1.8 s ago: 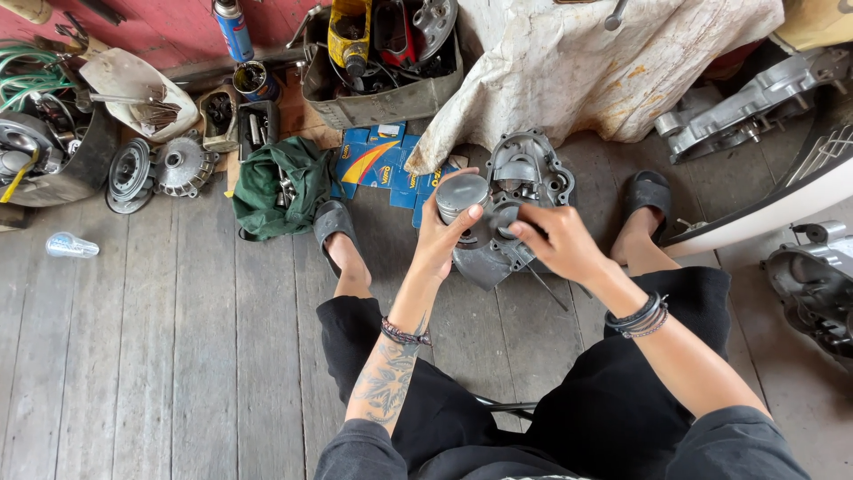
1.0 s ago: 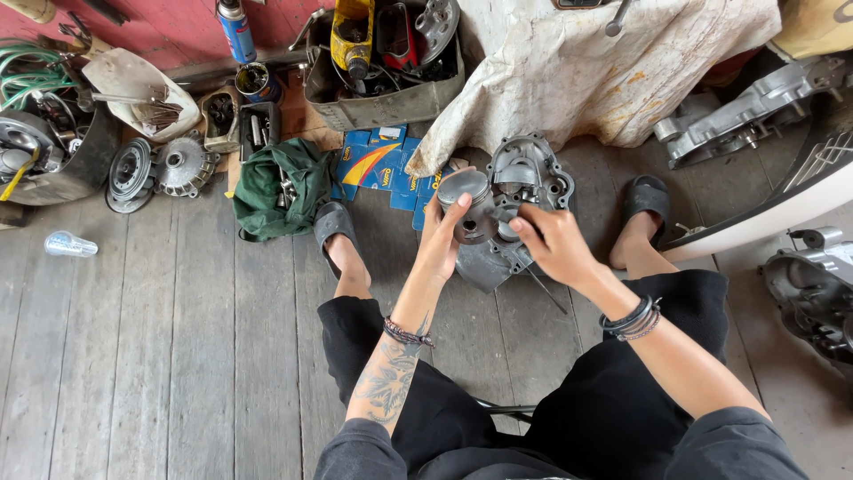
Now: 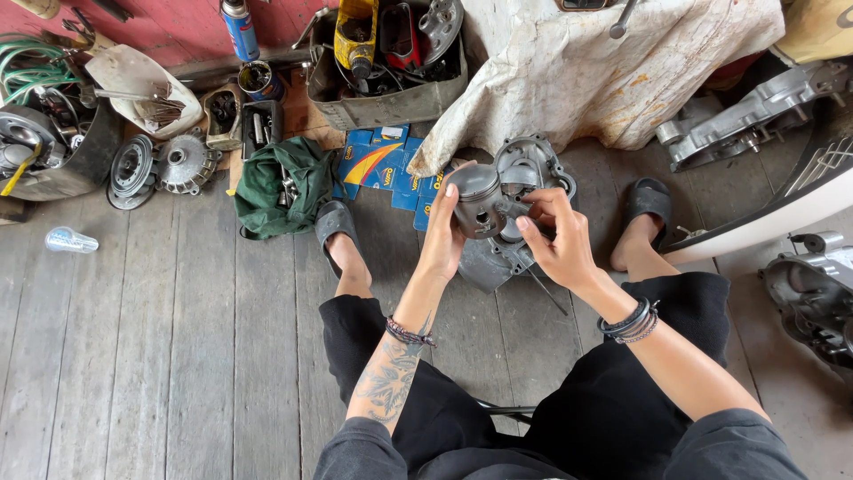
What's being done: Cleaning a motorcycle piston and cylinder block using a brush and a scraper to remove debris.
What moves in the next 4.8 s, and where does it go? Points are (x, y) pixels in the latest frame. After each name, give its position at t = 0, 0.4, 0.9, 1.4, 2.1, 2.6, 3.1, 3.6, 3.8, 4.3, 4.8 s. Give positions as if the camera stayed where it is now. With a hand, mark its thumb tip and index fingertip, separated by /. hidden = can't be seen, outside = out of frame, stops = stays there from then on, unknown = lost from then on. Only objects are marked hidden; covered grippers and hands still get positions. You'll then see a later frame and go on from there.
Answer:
thin dark metal scraper: (530, 224) (534, 227) (535, 239) (538, 267) (539, 269) (538, 267) (539, 269) (537, 270) (541, 267) (538, 269) (534, 270)
left hand: (452, 185)/(470, 161) (477, 196)/(484, 171) (486, 209)/(479, 175) (488, 206)/(484, 170) (488, 207)/(479, 166) (491, 207)/(476, 165) (492, 210)/(475, 165) (492, 210)/(475, 164) (496, 213)/(478, 166) (502, 217)/(475, 166) (487, 207)/(468, 165)
right hand: (521, 216)/(525, 201) (530, 209)/(529, 208) (525, 215)/(528, 219) (522, 223)/(528, 226) (515, 231)/(526, 233) (519, 221)/(529, 225) (519, 225)/(527, 229) (507, 241)/(517, 240) (520, 226)/(530, 229) (513, 235)/(525, 235) (507, 238)/(518, 241)

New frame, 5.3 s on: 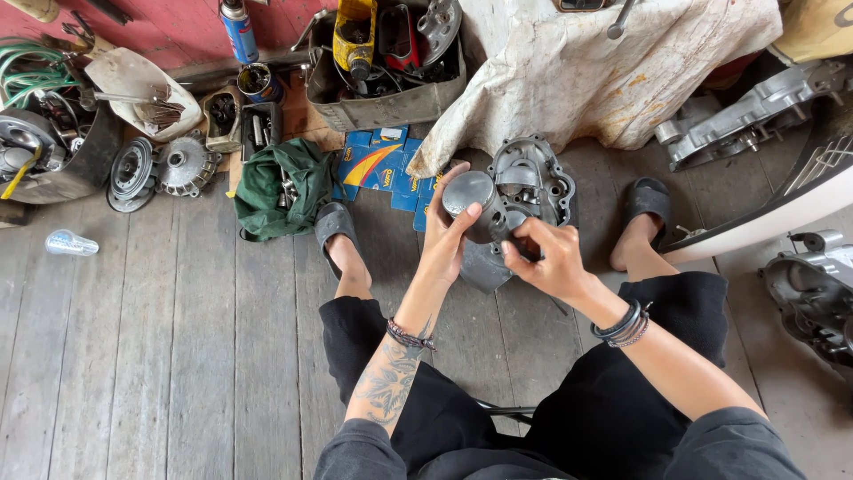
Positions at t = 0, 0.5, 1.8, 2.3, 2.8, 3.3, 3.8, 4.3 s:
thin dark metal scraper: (532, 269) (536, 264) (528, 270) (536, 266) (541, 269) (538, 276) (533, 284) (530, 293)
left hand: (479, 204)/(464, 165) (472, 198)/(468, 164) (462, 196)/(457, 164) (462, 197)/(458, 165) (470, 203)/(468, 169) (489, 214)/(465, 168) (506, 227)/(473, 170) (507, 226)/(479, 172)
right hand: (505, 238)/(516, 240) (514, 228)/(525, 231) (502, 241)/(512, 242) (510, 227)/(519, 234) (515, 220)/(522, 228) (514, 223)/(515, 236) (515, 221)/(518, 234) (513, 235)/(516, 248)

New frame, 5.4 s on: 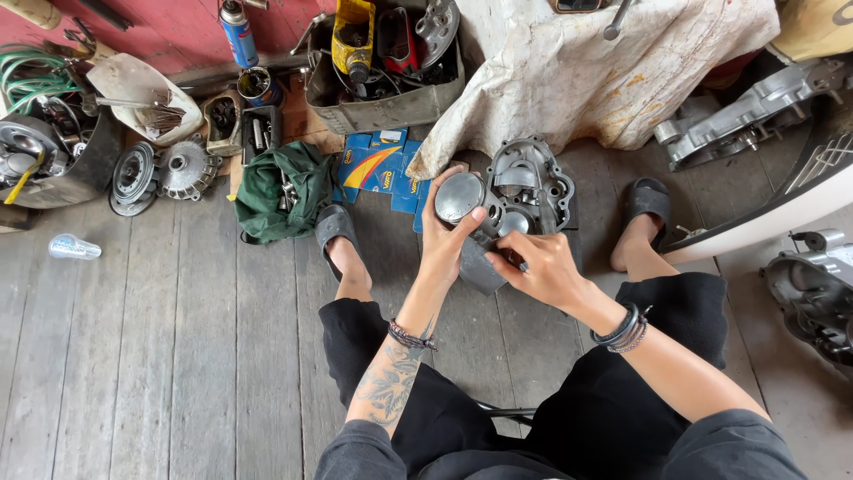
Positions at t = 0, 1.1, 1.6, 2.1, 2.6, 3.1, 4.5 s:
thin dark metal scraper: hidden (525, 271) (536, 272) (540, 272) (546, 272) (551, 266) (535, 274)
left hand: (486, 211)/(461, 168) (466, 203)/(453, 166) (463, 203)/(454, 168) (471, 206)/(458, 168) (472, 207)/(462, 169) (475, 211)/(466, 171) (485, 209)/(466, 171)
right hand: (493, 251)/(502, 247) (500, 246)/(507, 249) (508, 239)/(515, 237) (513, 232)/(520, 231) (517, 226)/(523, 227) (522, 222)/(523, 228) (507, 239)/(512, 235)

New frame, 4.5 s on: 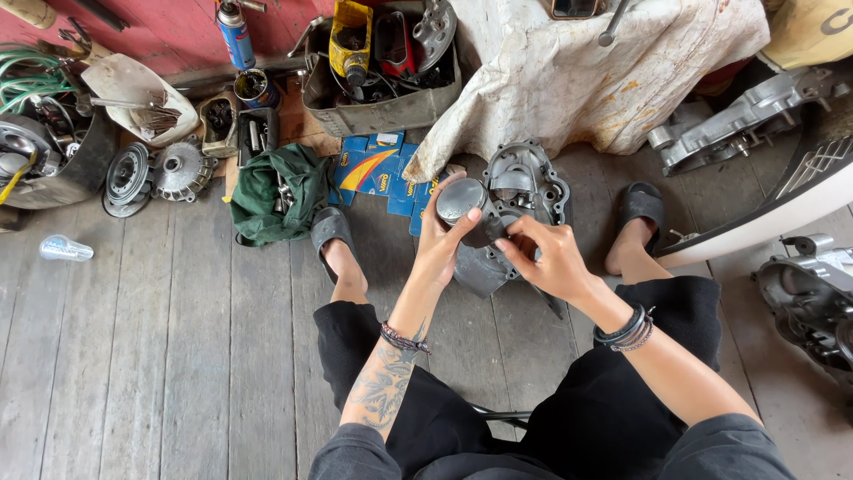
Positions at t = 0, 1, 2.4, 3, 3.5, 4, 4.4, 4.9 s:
silver metal piston: (465, 209) (468, 209) (471, 210) (474, 213) (474, 212) (468, 212) (477, 212) (491, 206)
thin dark metal scraper: (530, 275) (532, 268) (524, 264) (537, 261) (534, 264) (517, 267) (526, 248) (531, 234)
left hand: (481, 210)/(463, 173) (486, 213)/(468, 174) (490, 214)/(471, 174) (493, 217)/(475, 176) (489, 215)/(476, 176) (473, 201)/(444, 175) (458, 190)/(455, 194) (470, 196)/(469, 197)
right hand: (503, 240)/(508, 236) (510, 231)/(515, 231) (498, 248)/(502, 246) (516, 228)/(522, 230) (510, 234)/(516, 236) (495, 254)/(502, 253) (510, 237)/(518, 236) (518, 225)/(525, 225)

